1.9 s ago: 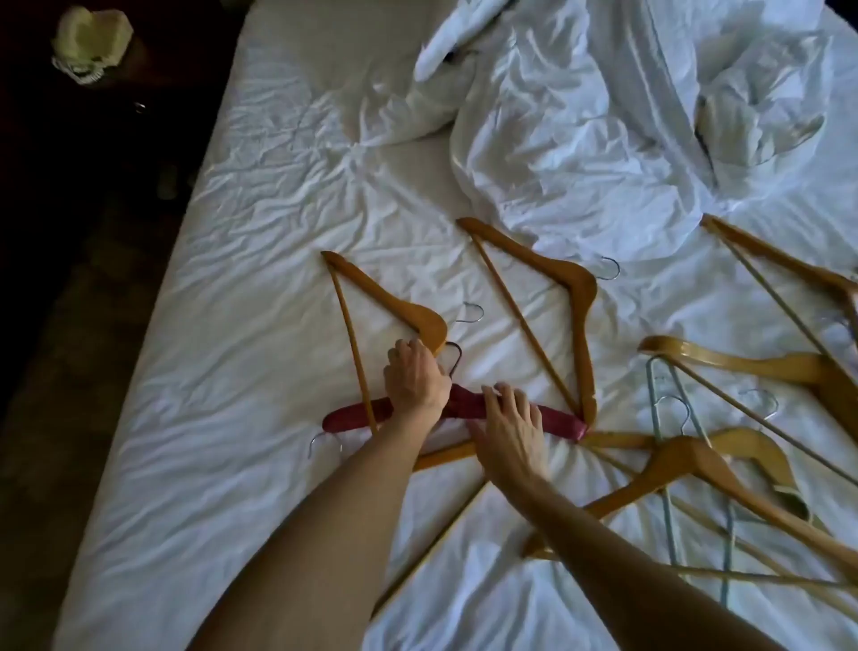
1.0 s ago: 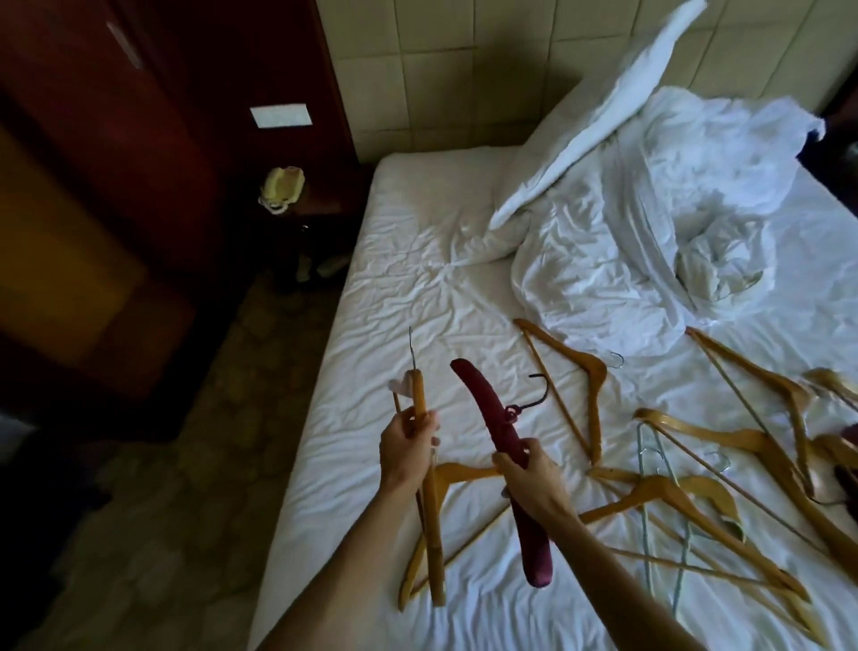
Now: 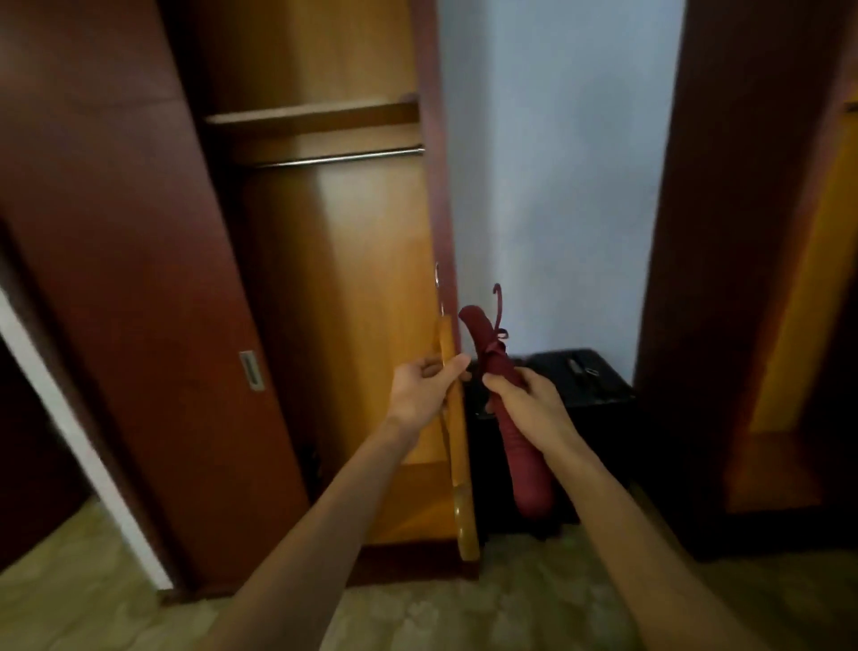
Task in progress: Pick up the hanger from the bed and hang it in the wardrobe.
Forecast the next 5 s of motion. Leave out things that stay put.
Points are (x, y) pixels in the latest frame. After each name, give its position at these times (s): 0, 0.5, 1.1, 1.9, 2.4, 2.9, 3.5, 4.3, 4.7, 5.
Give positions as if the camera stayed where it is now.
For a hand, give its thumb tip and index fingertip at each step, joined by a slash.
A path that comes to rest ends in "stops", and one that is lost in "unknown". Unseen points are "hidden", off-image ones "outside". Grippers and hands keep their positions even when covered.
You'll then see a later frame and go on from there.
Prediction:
wooden hanger: (449, 356) (350, 277) (380, 192) (399, 174) (400, 183) (401, 213) hidden hidden hidden hidden
red padded hanger: (499, 370) (383, 280) (399, 205) (413, 182) (417, 191) (416, 209) hidden hidden hidden hidden
left hand: (469, 355)/(457, 363) (361, 278)/(363, 288) (387, 192)/(387, 202) (403, 175)/(404, 182) (404, 184)/(406, 193) (398, 257)/(398, 260) (387, 452)/(384, 456) (455, 614)/(447, 610) (513, 611)/(504, 608) outside
right hand: (484, 373)/(487, 378) (374, 287)/(383, 290) (390, 194)/(396, 202) (406, 172)/(406, 178) (408, 180)/(410, 187) (404, 265)/(408, 267) (402, 468)/(400, 476) outside outside outside

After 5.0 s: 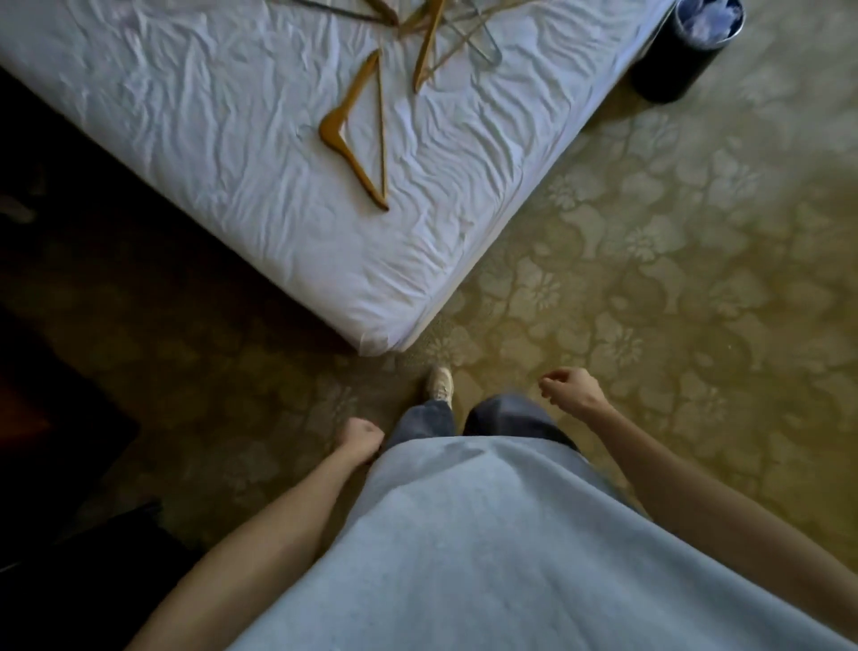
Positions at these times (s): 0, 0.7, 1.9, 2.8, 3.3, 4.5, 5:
wooden hanger: (337, 130) (337, 130) (337, 130) (319, 62) outside hidden hidden
wooden hanger: (432, 27) (432, 27) (432, 27) outside outside hidden hidden
left hand: (374, 439)/(379, 448) (521, 170)/(523, 182) (378, 54)/(383, 77) (354, 38)/(363, 57) outside unknown
right hand: (543, 383)/(539, 389) (666, 171)/(664, 187) outside outside outside unknown

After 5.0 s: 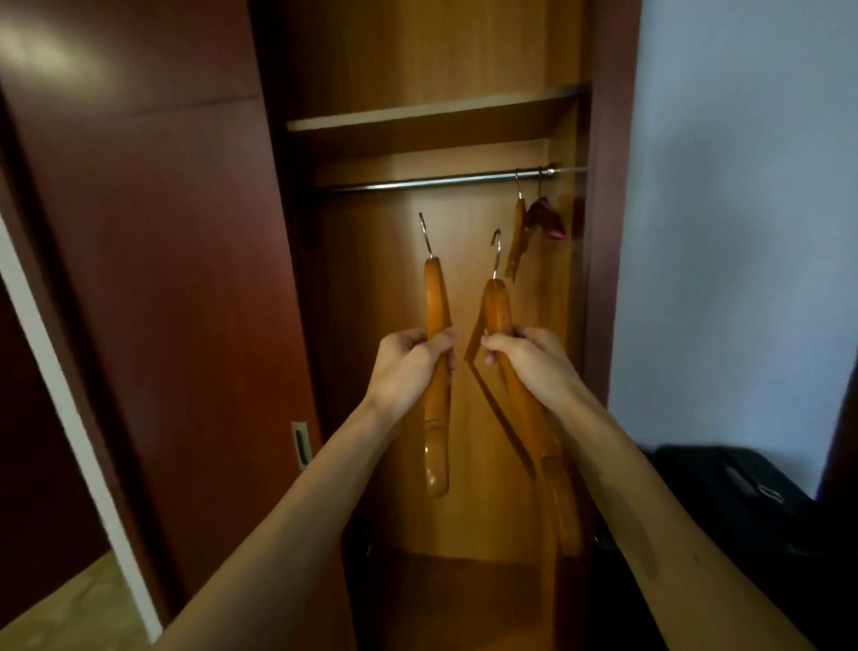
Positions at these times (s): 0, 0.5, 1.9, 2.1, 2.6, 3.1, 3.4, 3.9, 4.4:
wooden hanger: (436, 306) (441, 225) (496, 218) (490, 226) hidden hidden hidden hidden hidden
wooden hanger: (499, 319) (466, 230) (509, 214) (496, 223) hidden hidden hidden hidden hidden
left hand: (454, 327)/(456, 356) (448, 231)/(452, 247) (490, 229)/(495, 235) (473, 243)/(483, 252) (494, 467)/(488, 474) outside outside outside unknown
right hand: (481, 335)/(481, 355) (453, 239)/(448, 248) (496, 221)/(499, 232) (486, 232)/(493, 237) (503, 428)/(500, 426) outside outside outside unknown

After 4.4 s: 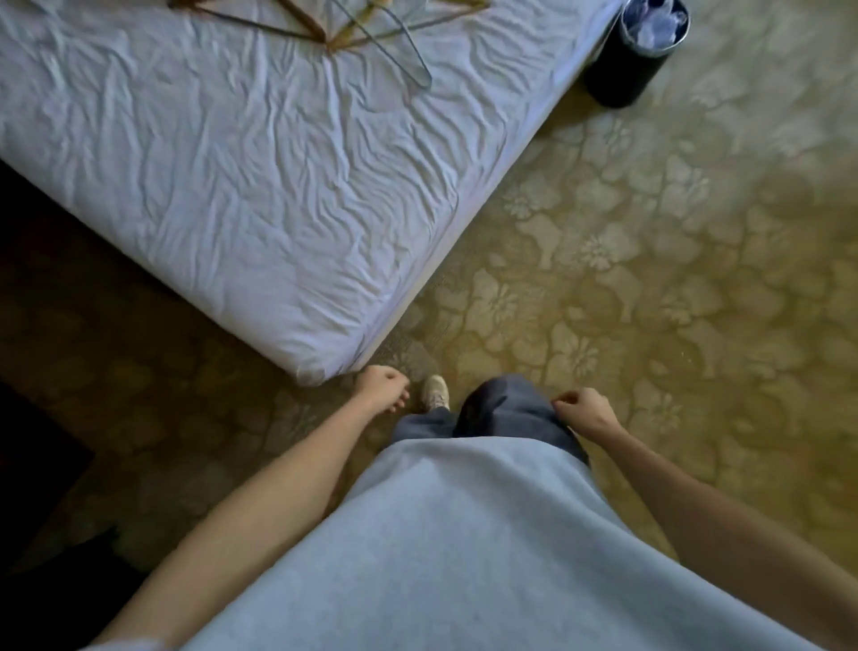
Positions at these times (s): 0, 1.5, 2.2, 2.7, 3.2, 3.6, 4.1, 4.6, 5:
mint green plastic hanger: (386, 34) (386, 34) (386, 36) outside outside (249, 231) hidden hidden hidden
light wooden hanger: (375, 11) (375, 11) (411, 3) outside outside (3, 191) hidden hidden hidden
left hand: (403, 383)/(408, 394) (414, 10)/(415, 16) (401, 25)/(403, 32) outside outside (222, 150)/(237, 161) unknown
right hand: (563, 411)/(565, 427) outside (440, 1)/(441, 11) outside outside (147, 50)/(224, 77) unknown

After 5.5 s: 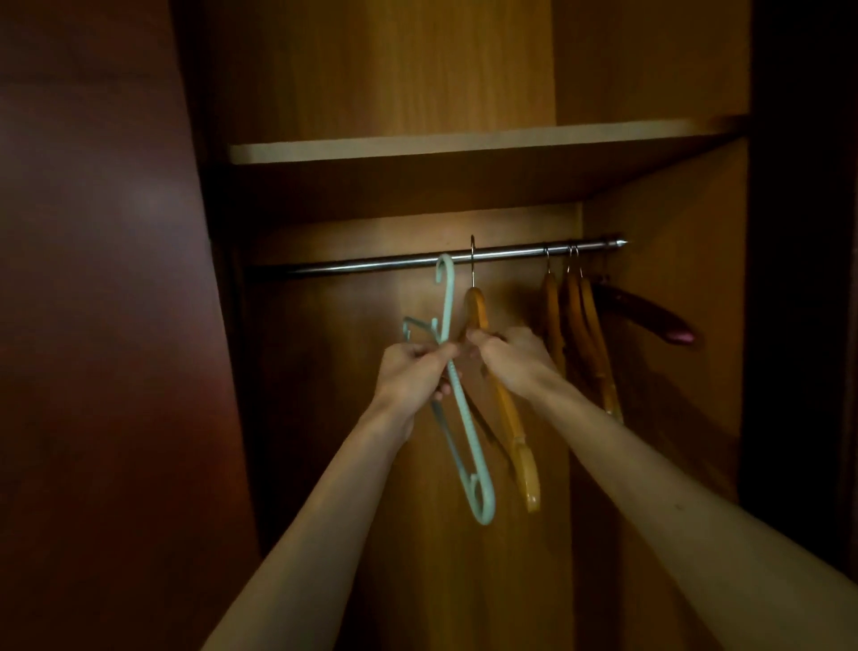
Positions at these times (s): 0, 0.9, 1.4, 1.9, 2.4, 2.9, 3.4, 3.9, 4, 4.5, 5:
mint green plastic hanger: (450, 369) (513, 304) (513, 310) (514, 323) hidden hidden hidden hidden hidden hidden hidden
light wooden hanger: (480, 322) (541, 297) (539, 298) (538, 321) hidden hidden hidden hidden hidden hidden hidden
left hand: (456, 347)/(459, 362) (516, 293)/(517, 304) (515, 302)/(517, 311) (505, 325)/(516, 337) outside outside unknown
right hand: (473, 325)/(469, 357) (533, 302)/(537, 321) (533, 317)/(540, 328) (530, 338)/(538, 356) outside outside unknown

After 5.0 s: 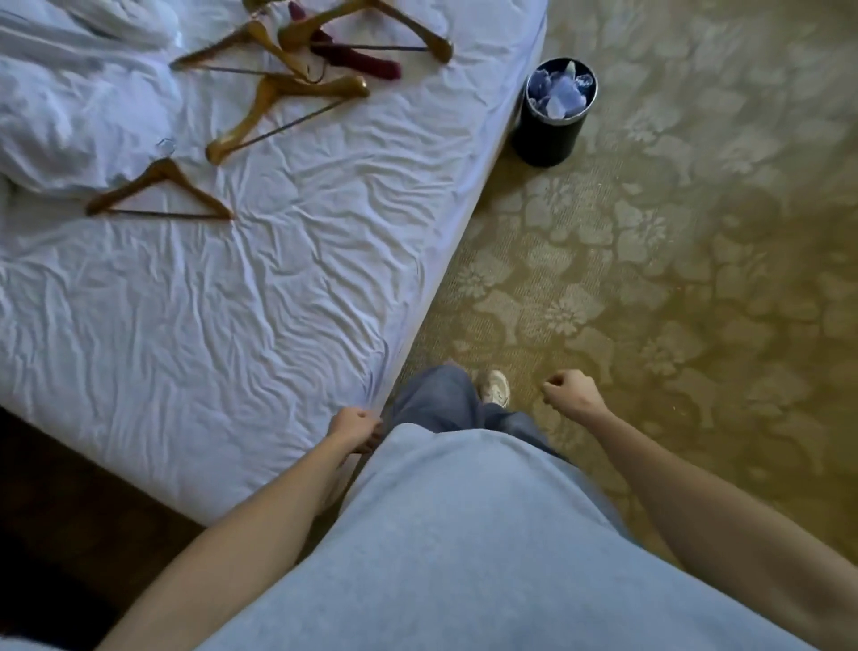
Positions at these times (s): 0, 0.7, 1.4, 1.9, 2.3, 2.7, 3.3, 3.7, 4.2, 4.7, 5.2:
wide-shouldered wooden hanger: (369, 4) (369, 4) (369, 4) (375, 4) (370, 3) (363, 16) (367, 25) outside (382, 11) outside outside
left hand: (377, 425)/(378, 436) (403, 166)/(410, 176) (387, 19)/(392, 17) outside/(380, 15) (390, 1)/(381, 13) (376, 18)/(363, 26) (381, 28)/(367, 34) outside/(377, 16) (374, 2)/(354, 10) outside/(347, 8) outside
right hand: (546, 389)/(546, 403) (556, 149)/(562, 163) (437, 8)/(439, 18) outside outside outside outside outside outside outside outside

